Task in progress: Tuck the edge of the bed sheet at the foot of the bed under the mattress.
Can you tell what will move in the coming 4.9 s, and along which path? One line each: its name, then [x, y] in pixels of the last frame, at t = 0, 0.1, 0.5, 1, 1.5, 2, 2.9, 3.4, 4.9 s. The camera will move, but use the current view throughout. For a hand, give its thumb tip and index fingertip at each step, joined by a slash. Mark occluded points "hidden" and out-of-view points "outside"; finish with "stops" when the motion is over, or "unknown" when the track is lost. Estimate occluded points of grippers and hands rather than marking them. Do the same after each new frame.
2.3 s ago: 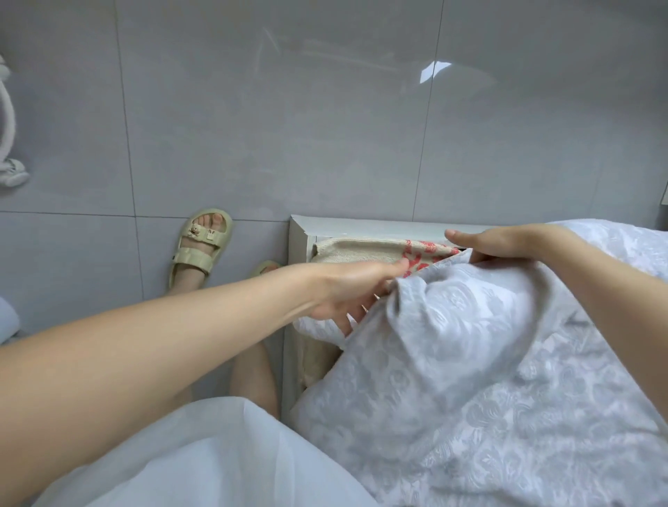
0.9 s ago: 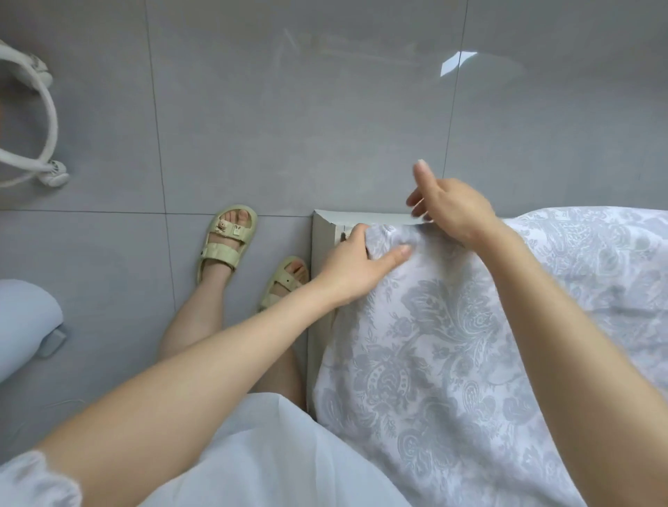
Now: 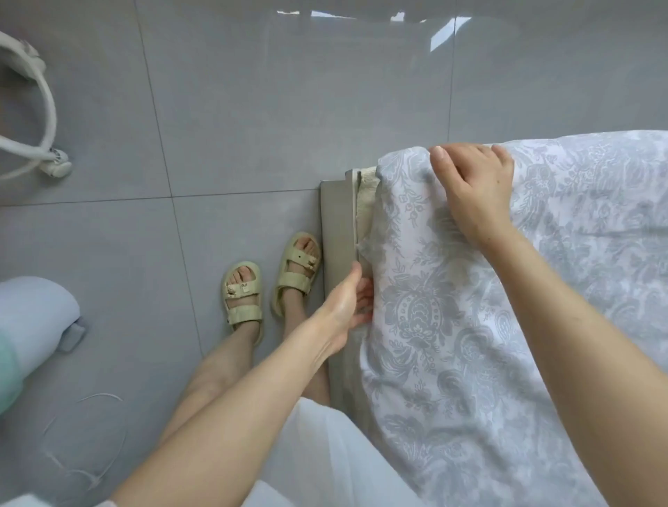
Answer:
white and grey floral bed sheet: [501, 335] [487, 333] [474, 346] [482, 346] [478, 347] [493, 357] [484, 405] [479, 367] [462, 451]
left hand: [360, 264]/[387, 281] [359, 262]/[391, 282] [341, 234]/[364, 245] [356, 211]/[368, 235] [330, 281]/[346, 296] [358, 373]/[379, 380] [333, 364]/[365, 375] [353, 371]/[374, 375] [340, 476]/[358, 482]
right hand: [443, 149]/[434, 180] [432, 150]/[420, 169] [415, 152]/[414, 160] [416, 154]/[415, 166] [413, 158]/[416, 164] [375, 365]/[388, 365] [333, 361]/[377, 342] [343, 277]/[378, 261] [334, 476]/[360, 448]

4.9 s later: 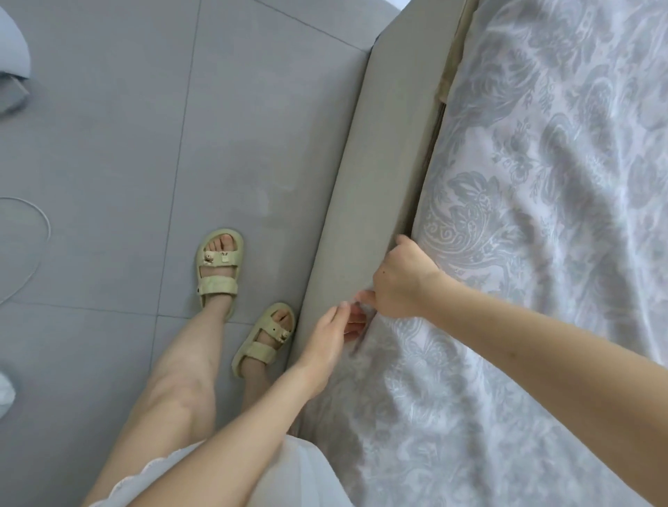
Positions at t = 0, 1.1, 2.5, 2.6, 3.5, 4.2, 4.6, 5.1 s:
white and grey floral bed sheet: [532, 256] [538, 348] [461, 431] [454, 454] outside outside outside outside
left hand: [346, 304]/[368, 313] [307, 357]/[334, 371] [338, 410]/[357, 418] [320, 417]/[344, 427] outside outside outside outside/[334, 493]
right hand: [348, 287]/[378, 279] [357, 372]/[379, 367] [322, 452]/[348, 437] [324, 475]/[343, 460] outside outside/[313, 506] outside [302, 495]/[333, 481]

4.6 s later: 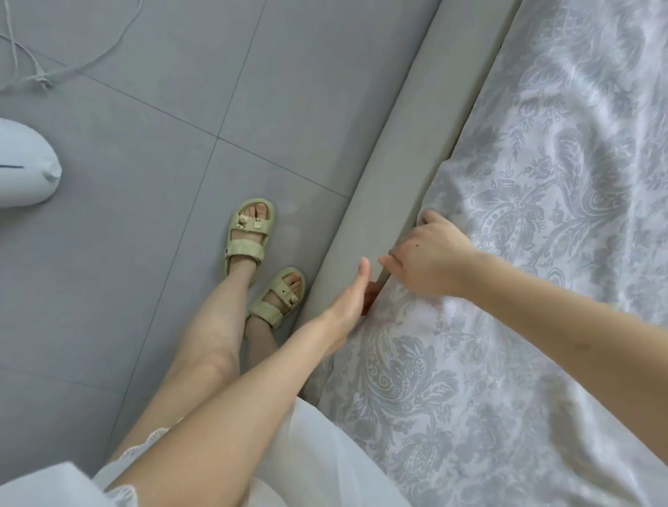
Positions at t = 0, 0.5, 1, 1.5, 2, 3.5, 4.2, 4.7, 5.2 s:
white and grey floral bed sheet: [532, 251] [550, 344] [553, 279] [531, 301] [514, 322] [423, 488] [435, 465] outside outside
left hand: [363, 258]/[400, 292] [391, 255]/[404, 294] [394, 260]/[402, 283] [344, 306]/[362, 324] [330, 341]/[348, 369] [289, 445]/[313, 452] [242, 466]/[259, 482] [270, 506]/outside outside
right hand: [375, 251]/[406, 268] [379, 259]/[411, 266] [395, 192]/[453, 206] [376, 194]/[423, 214] [344, 360]/[364, 376] [291, 404]/[336, 401] [268, 456]/[316, 439] outside outside

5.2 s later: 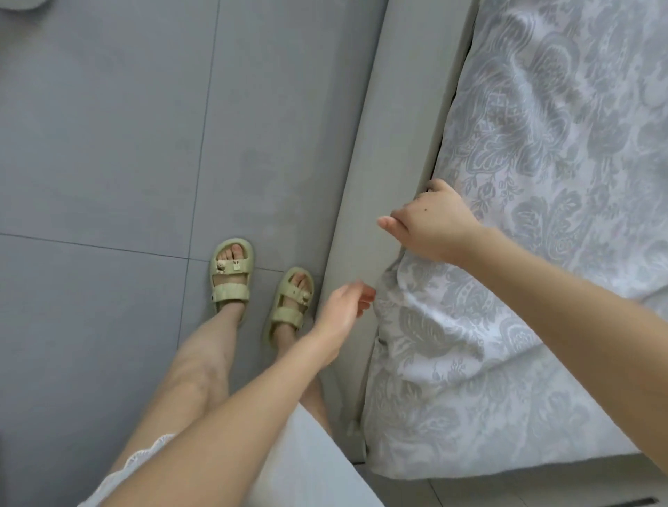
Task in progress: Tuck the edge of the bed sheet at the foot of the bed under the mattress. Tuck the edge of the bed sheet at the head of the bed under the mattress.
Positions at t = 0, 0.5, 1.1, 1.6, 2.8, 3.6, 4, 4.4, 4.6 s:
white and grey floral bed sheet: [543, 225] [531, 265] [543, 310] [642, 355] [610, 357] outside stops
left hand: [357, 279]/[379, 294] [392, 309]/[405, 320] [381, 343]/[397, 355] [384, 385]/[374, 415] [410, 431]/[395, 418] outside unknown
right hand: [376, 209]/[410, 230] [372, 282]/[413, 281] [370, 332]/[409, 322] [432, 437]/[433, 452] [403, 478]/[382, 495] outside unknown

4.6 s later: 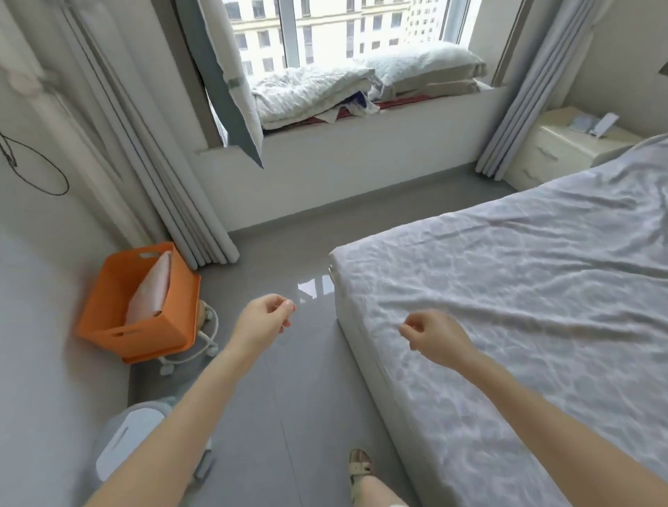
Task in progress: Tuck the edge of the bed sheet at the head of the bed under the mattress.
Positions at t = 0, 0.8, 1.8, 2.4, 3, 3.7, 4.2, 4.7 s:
white and grey floral bed sheet: [532, 303] [532, 303] [532, 303] [482, 288] [481, 265] [470, 226] [475, 221] [476, 244]
left hand: [289, 303]/[296, 314] [291, 141]/[291, 145] [415, 192]/[414, 198] [438, 208]/[428, 206] [453, 211]/[447, 219] [424, 185]/[419, 177] [426, 210]/[422, 214] [417, 232]/[417, 232]
right hand: [401, 325]/[411, 342] [361, 184]/[359, 184] [421, 222]/[448, 225] [421, 226]/[445, 231] [445, 221]/[441, 212] [437, 204]/[434, 213] [441, 214]/[452, 220] [431, 226]/[450, 231]

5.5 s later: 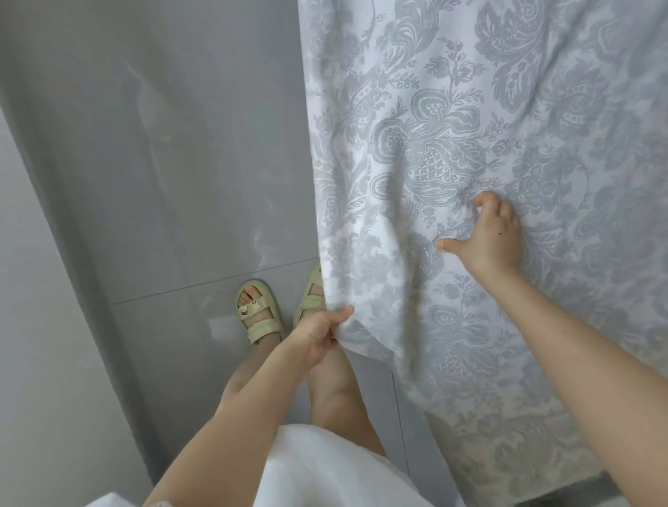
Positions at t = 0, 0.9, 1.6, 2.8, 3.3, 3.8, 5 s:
white and grey floral bed sheet: [491, 220] [549, 113] [549, 113] outside outside outside outside
left hand: [355, 314]/[353, 309] [303, 140]/[291, 145] outside outside outside outside unknown
right hand: [433, 241]/[475, 203] [430, 254]/[472, 221] outside outside outside unknown

